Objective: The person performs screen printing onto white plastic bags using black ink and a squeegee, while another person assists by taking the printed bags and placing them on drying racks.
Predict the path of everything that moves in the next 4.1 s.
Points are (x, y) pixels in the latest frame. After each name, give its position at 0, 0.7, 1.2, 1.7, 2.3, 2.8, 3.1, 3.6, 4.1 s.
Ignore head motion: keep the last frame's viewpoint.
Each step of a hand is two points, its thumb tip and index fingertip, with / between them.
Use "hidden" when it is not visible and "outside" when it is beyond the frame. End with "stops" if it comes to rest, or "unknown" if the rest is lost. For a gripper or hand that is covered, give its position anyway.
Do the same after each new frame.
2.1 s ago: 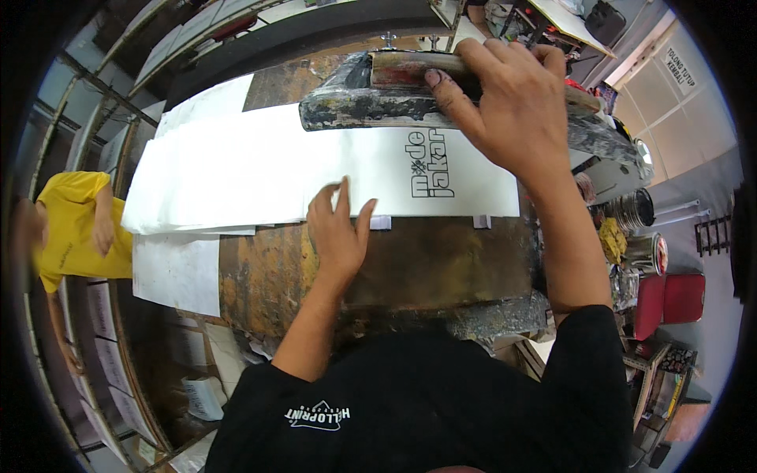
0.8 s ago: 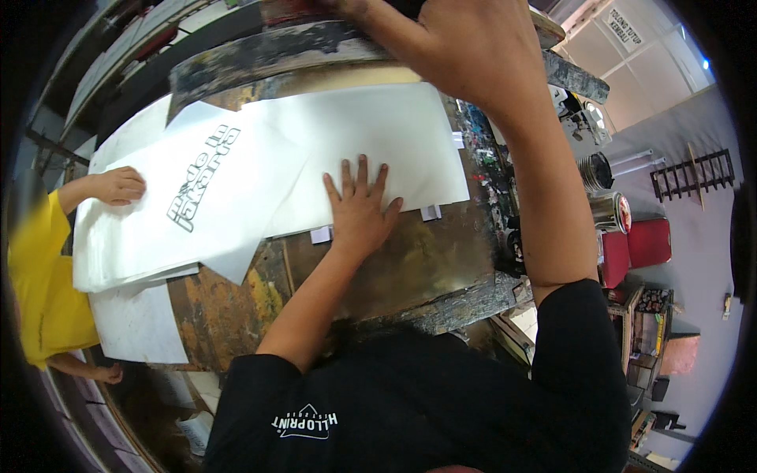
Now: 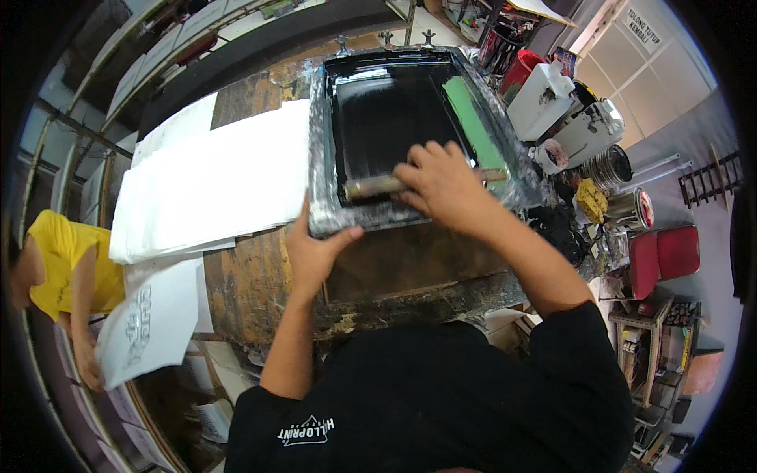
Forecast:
wooden squeegee: (423, 182) (387, 74) (424, 191) (410, 38) (413, 19) (420, 29) (414, 10) (419, 137) (418, 209)
ink-stained screen printing frame: (408, 132) (401, 149) (406, 135) (394, 75) (404, 54) (414, 66) (408, 43) (394, 42) (408, 140)
white plastic bag: (389, 148) (389, 148) (389, 148) (389, 148) (283, 176) (254, 187) stops
white plastic bag: hidden hidden hidden hidden (404, 134) (396, 149) (400, 142) (383, 150) (383, 150)
left hand: (358, 229)/(315, 190) (363, 259)/(313, 213) (358, 232)/(314, 198) (382, 215)/(330, 179) (242, 191)/(225, 173) (416, 172)/(409, 155) (432, 187)/(424, 163) (441, 186)/(424, 155) (364, 246)/(320, 210)
right hand: (409, 199)/(400, 174) (363, 83)/(372, 74) (403, 197)/(413, 173) (383, 43)/(402, 21) (368, 10)/(413, 25) (359, 10)/(404, 21) outside/(406, 11) outside/(405, 8) (405, 222)/(400, 201)

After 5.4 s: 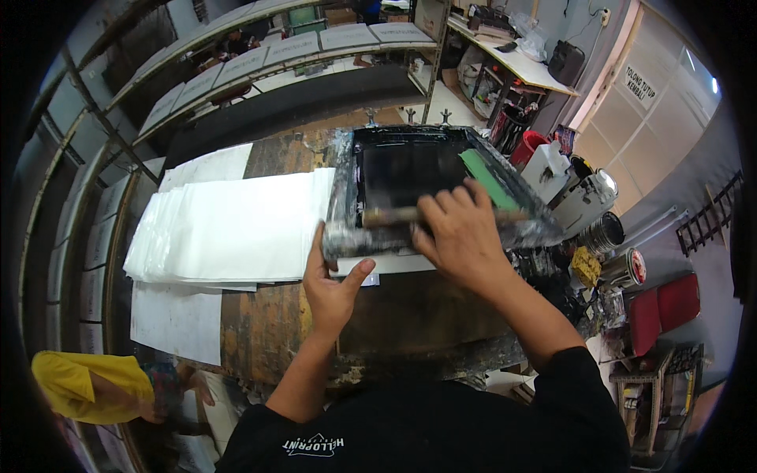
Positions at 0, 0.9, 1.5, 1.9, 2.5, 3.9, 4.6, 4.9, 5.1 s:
wooden squeegee: (444, 215) (428, 111) (429, 110) (436, 127) (445, 149) (436, 252) (431, 105) (434, 112) (446, 122)
ink-stained screen printing frame: (426, 183) (424, 142) (431, 130) (429, 124) (416, 166) (411, 204) (404, 134) (417, 143) (432, 151)
white plastic bag: (408, 264) (334, 223) (329, 186) (329, 186) (329, 186) hidden hidden hidden hidden
white plastic bag: hidden (442, 210) (413, 220) (408, 227) (408, 227) hidden (396, 208) (372, 218) (316, 230)
left hand: (370, 263)/(325, 227) (253, 256)/(234, 239) (442, 256)/(436, 235) (449, 265)/(443, 241) (370, 218)/(341, 193) (380, 296)/(335, 255) (347, 239)/(336, 227) (285, 219)/(272, 207) (297, 222)/(273, 199)
right hand: (415, 231)/(431, 212) (392, 107)/(423, 96) (374, 84)/(434, 112) (376, 76)/(444, 110) (397, 147)/(422, 107) (418, 262)/(426, 242) (415, 105)/(437, 92) (403, 117)/(432, 100) (401, 130)/(435, 113)

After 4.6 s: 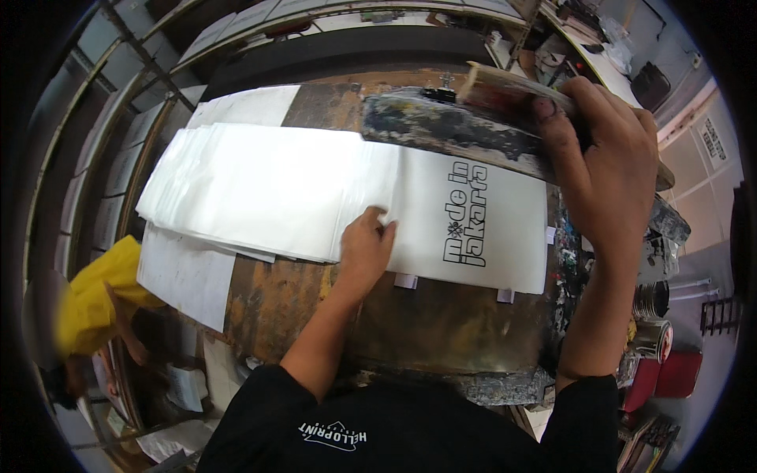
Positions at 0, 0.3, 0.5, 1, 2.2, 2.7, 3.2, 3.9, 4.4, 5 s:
wooden squeegee: (562, 116) (561, 126) (570, 145) (576, 144) (501, 270) (480, 190) (485, 192) (557, 152) (566, 126) (573, 123)
ink-stained screen printing frame: (503, 132) (517, 150) (533, 168) (544, 168) (495, 220) (474, 216) (474, 216) (511, 166) (535, 161) (537, 156)
white plastic bag: (464, 218) (431, 222) (358, 231) (326, 254) (326, 254) hidden hidden hidden hidden hidden
white plastic bag: hidden hidden (500, 258) (480, 237) hidden hidden hidden (478, 249) (431, 232) (205, 253)
white plastic bag: hidden hidden hidden hidden hidden hidden hidden hidden (553, 276) (480, 230)
left hand: (391, 225)/(381, 207) (322, 188)/(309, 168) (335, 195)/(311, 162) (488, 268)/(489, 241) (415, 301)/(384, 240) (402, 323)/(373, 262) (398, 315)/(371, 257) (433, 299)/(391, 246) (317, 242)/(295, 211) (475, 274)/(477, 243)
right hand: (545, 109)/(569, 99) (522, 119)/(558, 104) (514, 137)/(556, 123) (516, 103)/(561, 128) (473, 279)/(485, 253) (458, 197)/(466, 181) (460, 196)/(472, 181) (519, 146)/(550, 130) (515, 106)/(549, 90) (507, 83)/(559, 106)

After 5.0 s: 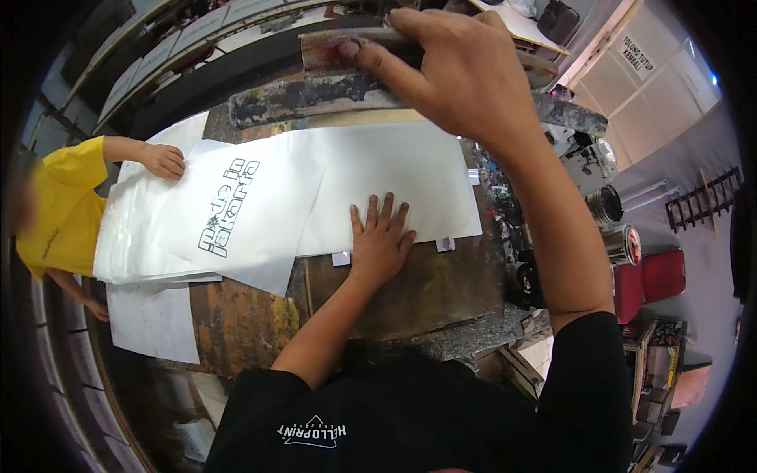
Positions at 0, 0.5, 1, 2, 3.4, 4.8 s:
wooden squeegee: (426, 54) (420, 231) (394, 164) (433, 115) hidden (405, 223)
ink-stained screen printing frame: (414, 99) (400, 174) (392, 182) (396, 142) (411, 98) (393, 183)
white plastic bag: (390, 187) hidden hidden (376, 215) stops
left hand: (411, 234)/(403, 205) (353, 277)/(304, 229) (353, 298)/(309, 254) (332, 223)/(260, 168) (425, 218)/(421, 195) (356, 297)/(307, 249)
right hand: (343, 43)/(416, 47) (405, 249)/(402, 225) (376, 177)/(375, 160) (390, 111)/(423, 89) (333, 47)/(418, 68) (392, 242)/(385, 215)

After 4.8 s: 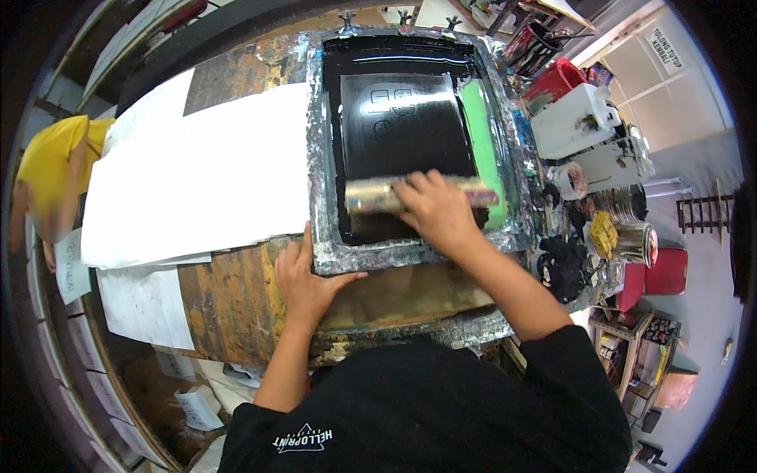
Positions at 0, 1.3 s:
wooden squeegee: (420, 195) outside
ink-stained screen printing frame: (408, 148) outside
left hand: (361, 276)/(305, 222) (391, 186)/(336, 144)
right hand: (403, 215)/(398, 186) outside

